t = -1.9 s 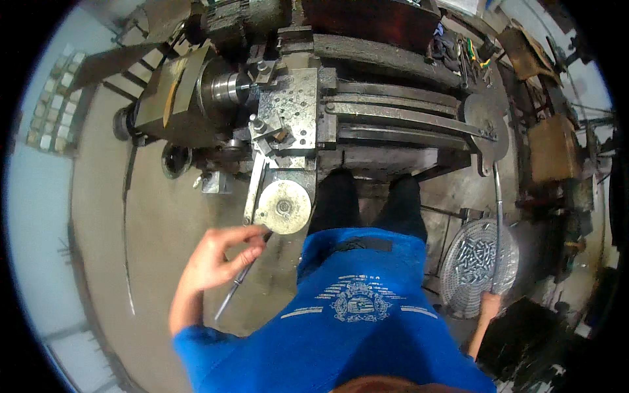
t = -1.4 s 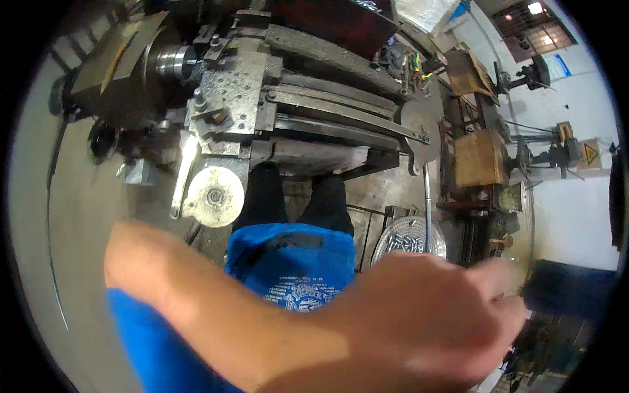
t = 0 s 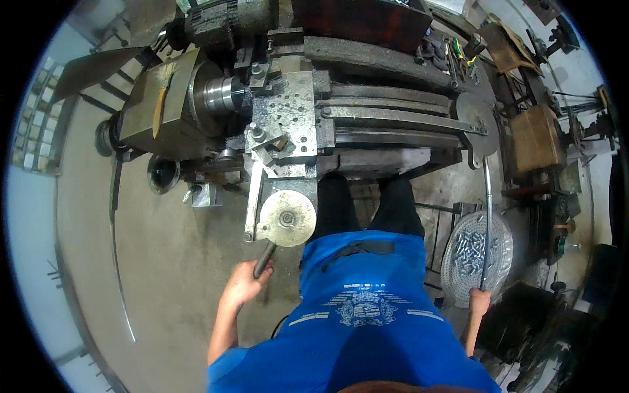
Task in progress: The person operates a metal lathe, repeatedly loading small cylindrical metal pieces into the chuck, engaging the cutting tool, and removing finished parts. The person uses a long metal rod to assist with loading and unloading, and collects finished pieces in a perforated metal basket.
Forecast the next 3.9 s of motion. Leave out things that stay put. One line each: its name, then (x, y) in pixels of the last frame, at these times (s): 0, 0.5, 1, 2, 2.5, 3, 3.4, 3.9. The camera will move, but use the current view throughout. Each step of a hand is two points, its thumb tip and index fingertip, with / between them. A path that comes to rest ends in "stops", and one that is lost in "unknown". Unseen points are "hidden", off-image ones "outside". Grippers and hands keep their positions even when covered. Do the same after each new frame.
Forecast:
steel lever with pale round disc: (255, 275) (255, 277) (253, 276) (241, 283) (241, 288) (243, 286) (251, 285) (251, 285)
steel lever with dark round disc: (488, 221) (487, 222) (483, 224) (466, 226) (488, 204) (516, 161) (513, 174) (522, 196)
lathe carriage with tool posts: (285, 116) (284, 116) (283, 117) (258, 119) (265, 121) (278, 118) (291, 116) (284, 116)
left hand: (270, 272)/(270, 265) (269, 272)/(269, 265) (267, 272)/(267, 266) (258, 273)/(260, 270) (258, 273)/(259, 268) (262, 278)/(261, 270) (188, 209)/(181, 205) (199, 194)/(192, 192)
right hand: (475, 291)/(481, 294) (473, 292)/(478, 296) (467, 295)/(472, 297) (447, 299)/(451, 295) (477, 225)/(496, 213) (517, 162)/(522, 157) (510, 193)/(521, 179) (485, 143)/(482, 132)

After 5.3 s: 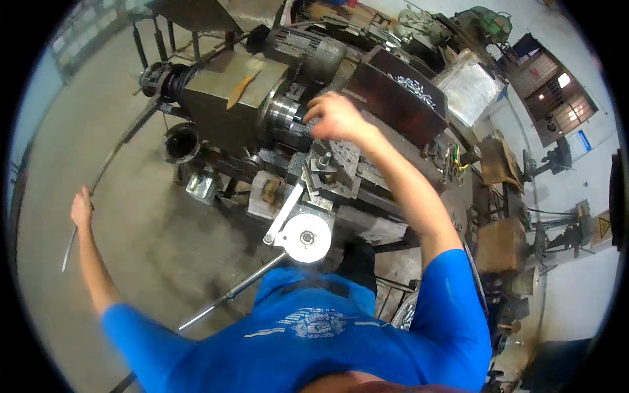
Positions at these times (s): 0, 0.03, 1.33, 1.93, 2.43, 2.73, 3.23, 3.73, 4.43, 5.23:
wooden-handled brush: (242, 86) (242, 86) (242, 86) (242, 86) (309, 134) (303, 126) (259, 75) (239, 89) (239, 89) hidden
steel lever with pale round disc: (234, 293) (234, 293) (234, 293) (234, 293) (234, 293) (234, 293) (234, 293) (234, 293) (234, 293) (243, 272)
long steel rod lever: (98, 182) (100, 182) (128, 215) (128, 215) (128, 215) (128, 215) (128, 215) (128, 215) (128, 215) hidden
small cylindrical metal piece: (301, 118) (302, 119) (353, 174) hidden hidden hidden hidden hidden hidden hidden
left hand: (86, 190)/(87, 199) (87, 190)/(88, 200) (343, 164)/(337, 135) (231, 100)/(218, 82) (298, 145)/(299, 139) (297, 134)/(300, 127) (249, 88)/(247, 84) (220, 115)/(208, 97) (226, 219)/(233, 200) (266, 275)/(260, 260)
right hand: (317, 132)/(308, 122) (307, 134)/(299, 126) (371, 212)/(344, 186) (414, 146)/(418, 114) (401, 232)/(399, 211) (405, 236)/(403, 217) (416, 232)/(412, 216) (426, 228)/(420, 215) (436, 223)/(434, 207) (344, 288)/(343, 269)

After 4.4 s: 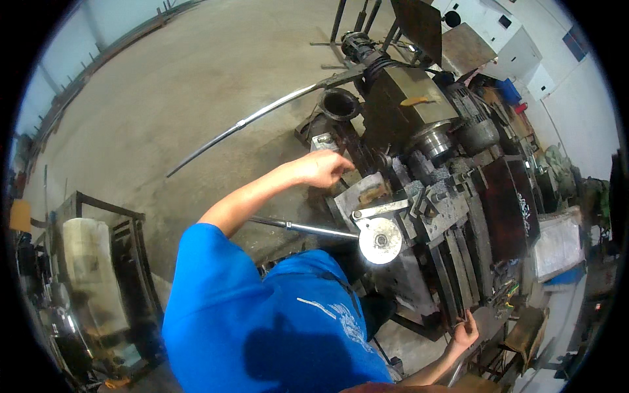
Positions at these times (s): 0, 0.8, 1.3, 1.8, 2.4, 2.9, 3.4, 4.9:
steel lever with pale round disc: (295, 226) (314, 223) (316, 229) (300, 207) (293, 230) stops
long steel rod lever: (248, 120) hidden hidden hidden hidden hidden hidden (270, 106)
small cylindrical metal piece: hidden hidden hidden hidden (419, 280) (418, 239) (408, 250) hidden
left hand: (334, 177)/(350, 170) (322, 241)/(326, 228) (317, 237)/(320, 226) (296, 200)/(304, 193) (412, 232)/(418, 226) (434, 267)/(418, 259) (423, 257)/(416, 252) (243, 124)/(245, 120)
right hand: (461, 322)/(470, 309) (363, 304)/(376, 290) (374, 375)/(383, 375) (391, 372)/(391, 376) (398, 314)/(417, 303) (404, 283)/(410, 281) (409, 289)/(417, 277) (450, 178)/(449, 168)

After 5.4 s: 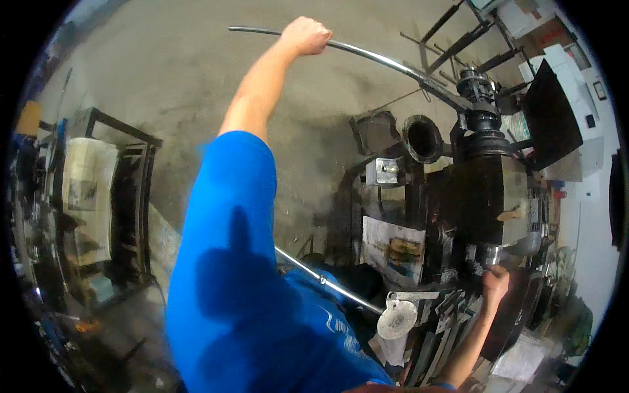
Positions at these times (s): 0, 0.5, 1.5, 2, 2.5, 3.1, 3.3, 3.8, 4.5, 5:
steel lever with pale round disc: (320, 279) (320, 279) (320, 279) (320, 279) (326, 267) (319, 254) (317, 253) (332, 267) (331, 270) (333, 272)
long steel rod lever: (354, 50) (331, 88) (394, 110) stops
lathe carriage with tool posts: (454, 312) (454, 312) (454, 312) (436, 268) (447, 274) (446, 262) (446, 262) stops
small metal switch handle: (387, 166) (387, 166) (390, 169) (381, 156) (398, 176) stops
left hand: (317, 42)/(318, 39) (322, 99)/(318, 77) (384, 172)/(381, 166) (358, 153)/(364, 143) (325, 279)/(334, 264) (319, 264)/(323, 255) (319, 262)/(323, 253) (338, 277)/(341, 268) (338, 280)/(339, 276) (338, 281)/(341, 277)
right hand: (488, 274)/(489, 267) (486, 261)/(486, 253) outside outside outside outside outside outside outside outside

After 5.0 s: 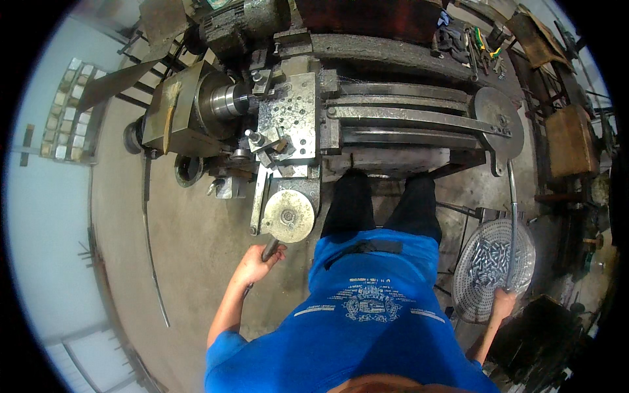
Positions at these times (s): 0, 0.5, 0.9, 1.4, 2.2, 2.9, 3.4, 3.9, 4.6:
steel lever with dark round disc: (514, 226) (513, 225) (511, 227) (509, 227) (507, 228) (506, 230) (505, 230) (502, 229) (498, 224)
right hand: (500, 290)/(506, 293) (499, 290)/(503, 293) (496, 292)/(501, 294) (492, 294)/(496, 296) (487, 296)/(490, 297) (484, 297)/(487, 300) (482, 298)/(486, 300) (478, 296)/(480, 299) (472, 290)/(481, 281)

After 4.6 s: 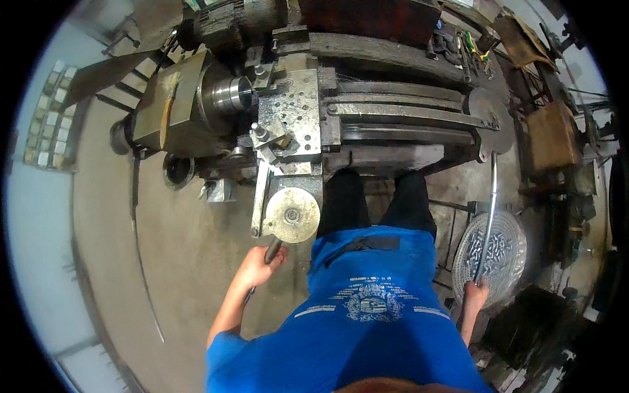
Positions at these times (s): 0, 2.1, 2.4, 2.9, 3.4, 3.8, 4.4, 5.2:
wooden-handled brush: (166, 114) (166, 114) (166, 114) (166, 114) (166, 114) (166, 114) (163, 110) (237, 105)
steel lever with pale round disc: (264, 267) (254, 280) stops
steel lever with dark round disc: (490, 218) (539, 170) stops
long steel rod lever: (136, 244) (136, 244) (141, 240) (157, 241) (138, 253) stops
small metal switch handle: (204, 190) (188, 199) (195, 200) (195, 200) (195, 200) (195, 200) hidden hidden
small cylindrical metal piece: (246, 91) (246, 91) (247, 95) (249, 88) (246, 89) (292, 130) hidden hidden
left hand: (282, 258)/(284, 252) (192, 193)/(189, 190) (134, 266)/(146, 271) (171, 254)/(170, 264) (161, 237)/(150, 230) (243, 116)/(231, 101) (169, 125)/(158, 116) (231, 120)/(231, 114)
right hand: (469, 282)/(477, 274) (340, 74)/(324, 53) (245, 98)/(242, 96) (247, 94)/(246, 90) (267, 110)/(238, 107) (316, 159)/(289, 138) (353, 100)/(331, 73) (415, 167)/(406, 145)

